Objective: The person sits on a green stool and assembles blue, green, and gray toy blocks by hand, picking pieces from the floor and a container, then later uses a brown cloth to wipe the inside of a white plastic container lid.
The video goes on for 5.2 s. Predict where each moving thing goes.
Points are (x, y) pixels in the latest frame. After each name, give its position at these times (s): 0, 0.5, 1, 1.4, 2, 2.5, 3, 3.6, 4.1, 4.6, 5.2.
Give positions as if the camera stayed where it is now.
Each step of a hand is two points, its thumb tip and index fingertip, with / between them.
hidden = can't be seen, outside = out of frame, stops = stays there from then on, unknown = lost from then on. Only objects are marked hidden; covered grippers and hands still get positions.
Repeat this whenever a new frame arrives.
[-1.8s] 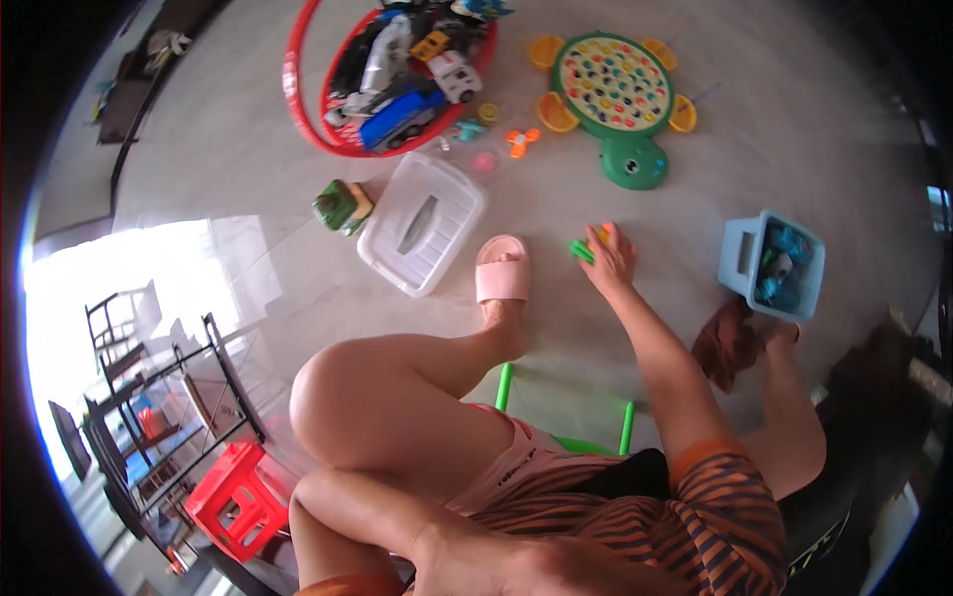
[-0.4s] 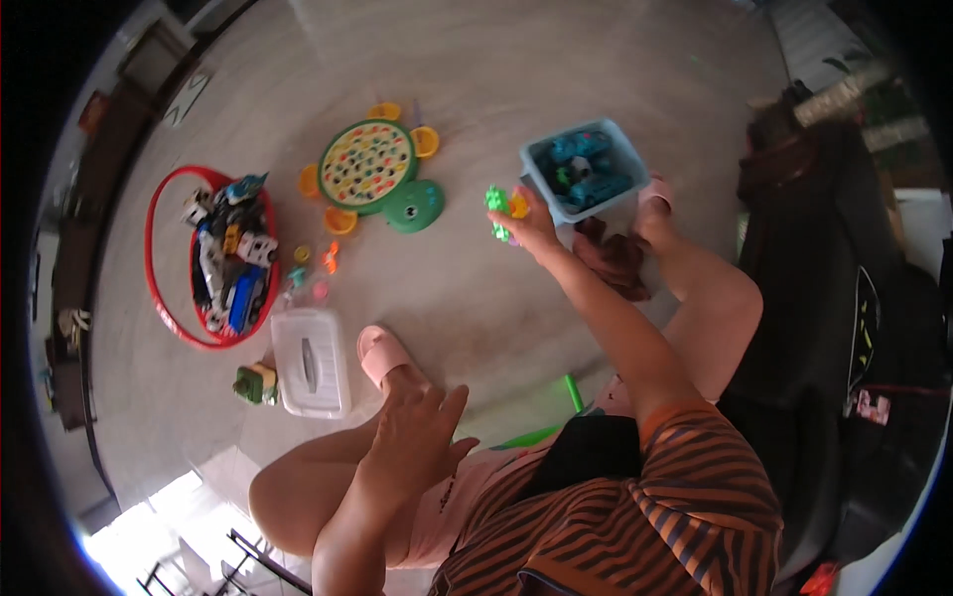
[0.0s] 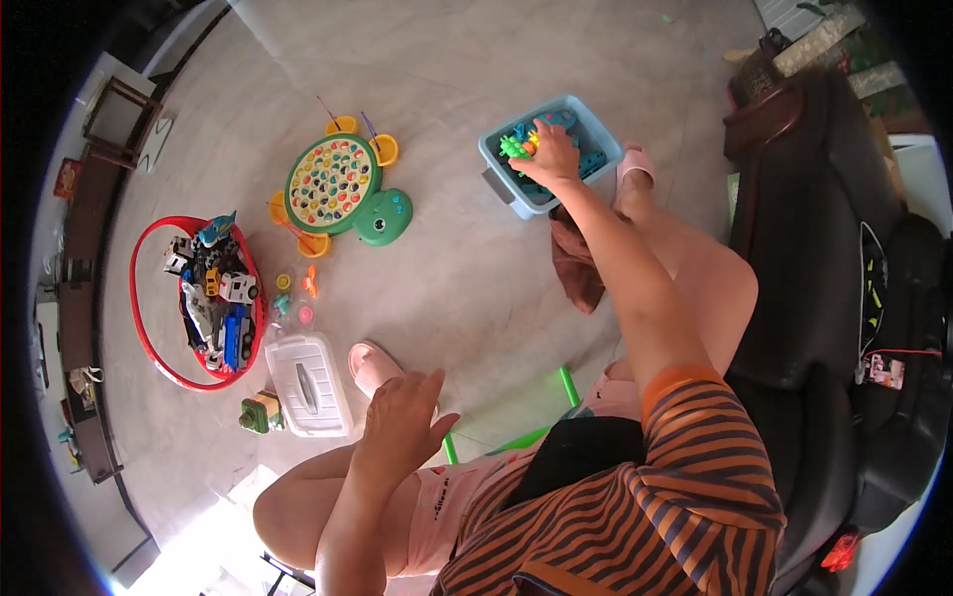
green turtle fishing game: (334, 185) (334, 185) (334, 185) (334, 185) (334, 185) (330, 185) (373, 208) (413, 270) (420, 266) stops
brown cloth: (576, 265) (576, 265) (576, 265) (576, 265) (576, 265) (576, 265) (576, 265) (576, 265) (576, 265) (587, 261) (542, 326)
left hand: (446, 418)/(436, 374) (445, 411)/(433, 372) (453, 413)/(439, 375) (467, 411)/(450, 387) (462, 420)/(446, 411) (343, 378)/(330, 336) (445, 410)/(434, 380) (504, 400)/(504, 384) (495, 410)/(490, 386) (505, 418)/(503, 390) (485, 388)/(480, 348)
right hand: (509, 162)/(538, 122) (502, 159)/(535, 130) (507, 160)/(531, 131) (514, 167)/(527, 143) (400, 245)/(404, 213) (366, 230)/(380, 176) (420, 261)/(430, 204) (465, 329)/(466, 281) (493, 331)/(478, 302) (571, 258)/(579, 238) (558, 352)/(554, 335)

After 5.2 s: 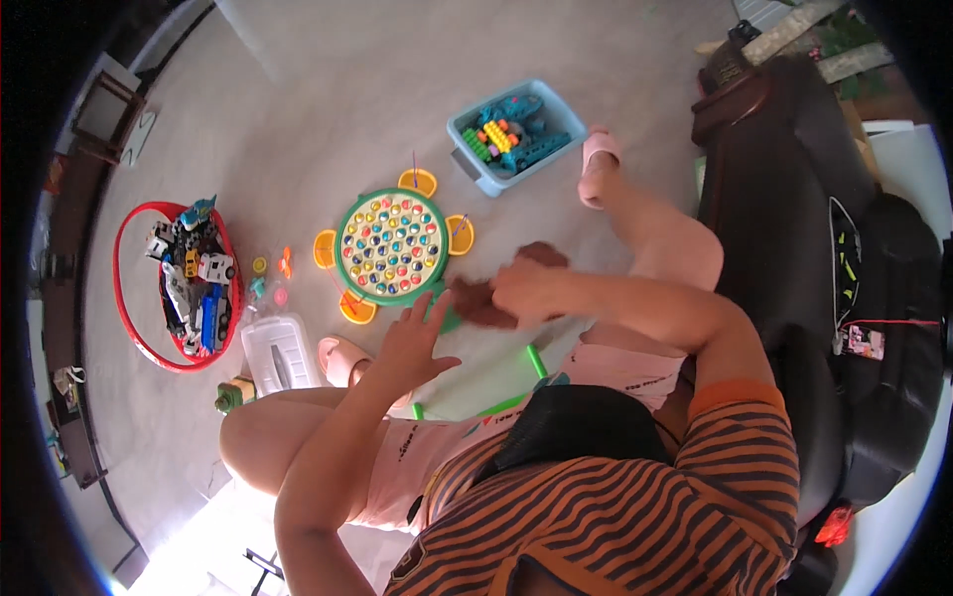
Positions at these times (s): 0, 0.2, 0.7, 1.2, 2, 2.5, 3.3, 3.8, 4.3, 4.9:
brown cloth: (503, 289) (502, 353) (487, 327) (525, 295) (485, 277) (441, 335) (507, 331) (491, 327) (468, 312) (461, 311)
small yellow toy fish: hidden hidden hidden (420, 266) (470, 273) hidden hidden (390, 321) hidden hidden
left hand: (451, 357)/(445, 316) (462, 367)/(458, 342) (462, 302)/(476, 292) (430, 272)/(417, 256) (461, 277)/(462, 273) (407, 290)/(407, 272) (417, 284)/(435, 249) (378, 318)/(379, 309) (300, 394)/(320, 381) (267, 404)/(265, 398)
right hand: (525, 323)/(520, 307) (517, 343)/(510, 329) (491, 327)/(461, 277) (526, 322)/(495, 287) (485, 290)/(471, 250) (435, 286)/(405, 266) (470, 282)/(451, 256) (479, 312)/(461, 300) (477, 325)/(459, 312) (463, 308)/(444, 290)

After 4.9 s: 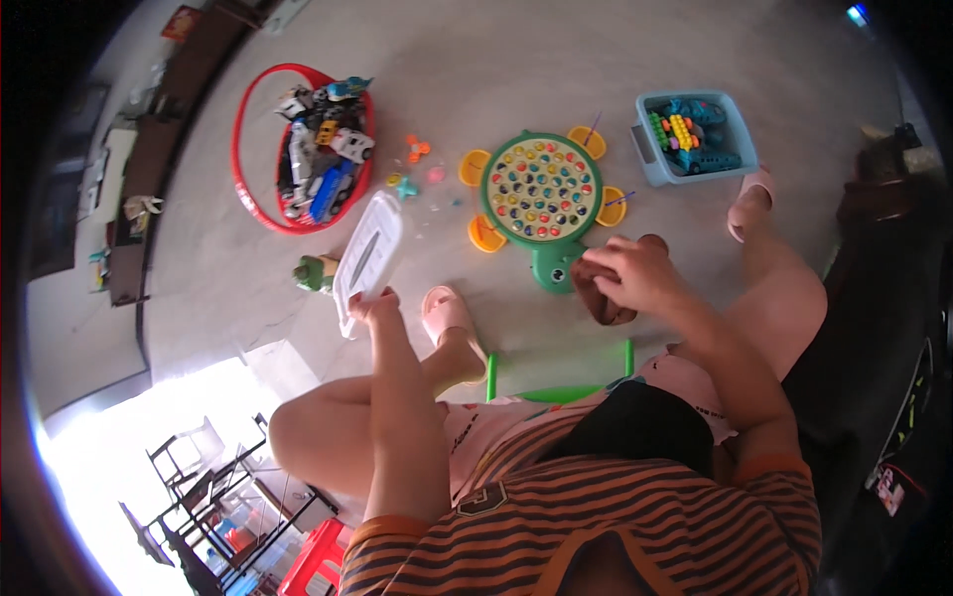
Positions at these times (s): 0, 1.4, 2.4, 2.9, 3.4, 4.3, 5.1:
brown cloth: (609, 286) (645, 331) (699, 265) (620, 279) (726, 244) (618, 265) (747, 234)
white plastic lid with gray handle: (366, 262) (697, 166) (474, 197) (468, 121) (554, 107) (601, 109) (662, 265)
left hand: (351, 292)/(351, 286) (550, 290)/(549, 251) (367, 256)/(361, 171) (373, 209)/(381, 142) (293, 283)/(379, 201) (496, 215)/(537, 181) (585, 300)/(572, 253)
right hand: (600, 282)/(589, 257) (654, 291)/(671, 241) (702, 220)/(684, 194) (638, 257)/(648, 218) (767, 208)/(745, 161) (614, 300)/(683, 187) (688, 184)/(719, 165)

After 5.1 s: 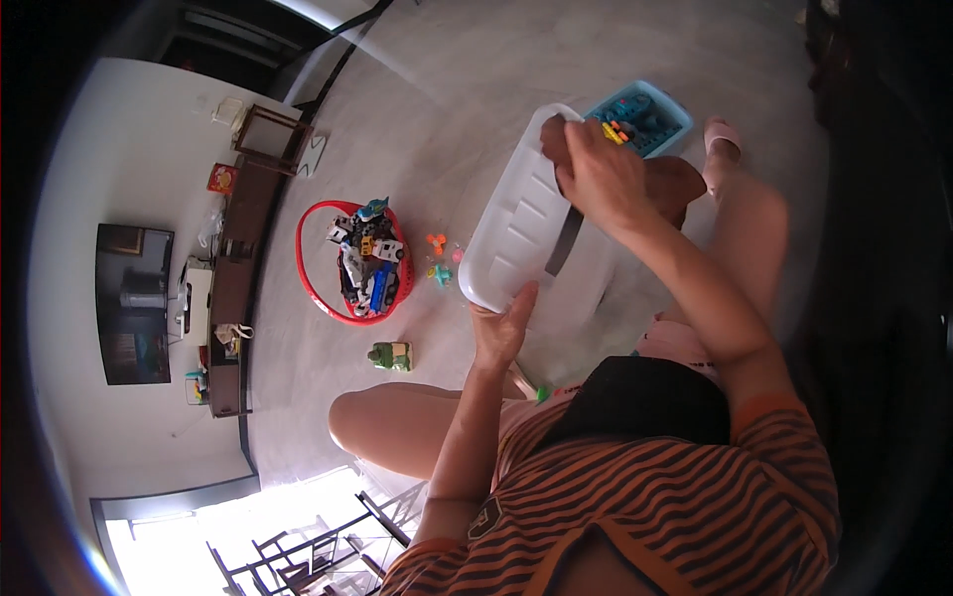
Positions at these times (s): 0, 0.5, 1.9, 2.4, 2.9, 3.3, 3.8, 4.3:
brown cloth: (633, 174) (603, 232) (605, 205) (576, 205) (588, 232) (605, 229) (560, 279) (576, 293)
white plastic lid with gray handle: (548, 231) (522, 226) (490, 250) (533, 269) (520, 230) (495, 269) (456, 247) (437, 235)
left hand: (524, 284)/(503, 255) (498, 275)/(478, 247) (360, 352)/(401, 284) (508, 297)/(506, 283) (510, 281)/(508, 267) (444, 293)/(444, 271) (414, 283)/(413, 260) (393, 283)/(398, 254)
right hand: (561, 169)/(569, 141) (537, 208)/(531, 182) (575, 172)/(550, 131) (556, 206)/(530, 169) (506, 245)/(494, 217) (541, 223)/(542, 211) (520, 244)/(510, 220) (512, 316)/(491, 286)

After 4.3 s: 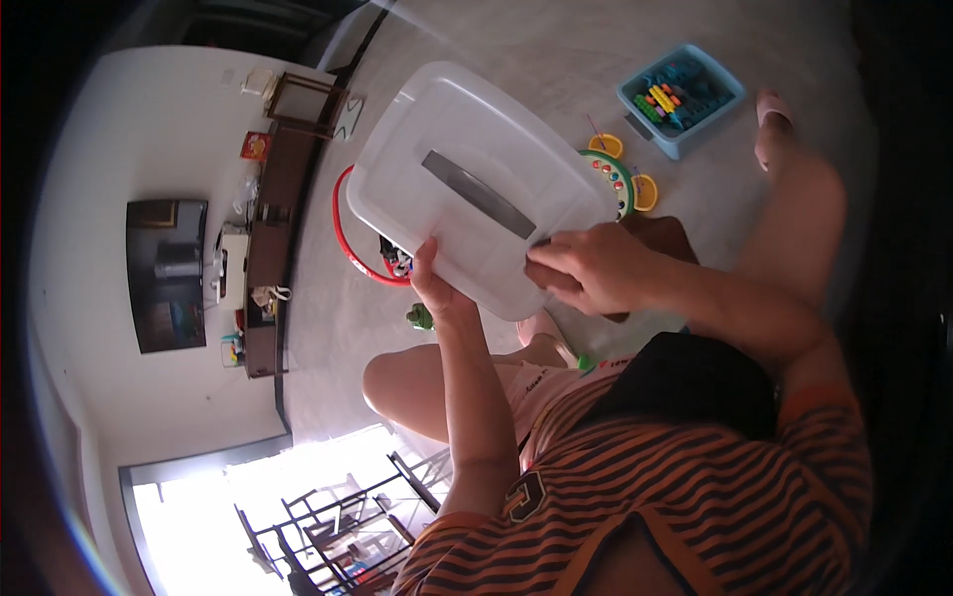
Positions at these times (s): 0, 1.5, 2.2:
brown cloth: (625, 261) (613, 261) (658, 180)
white plastic lid with gray handle: (478, 194) (480, 185) (494, 211)
left hand: (430, 244)/(436, 214) (432, 232)/(439, 207) (438, 257)/(457, 228)
right hand: (557, 282)/(535, 249) (575, 260)/(556, 236) (631, 110)/(626, 99)

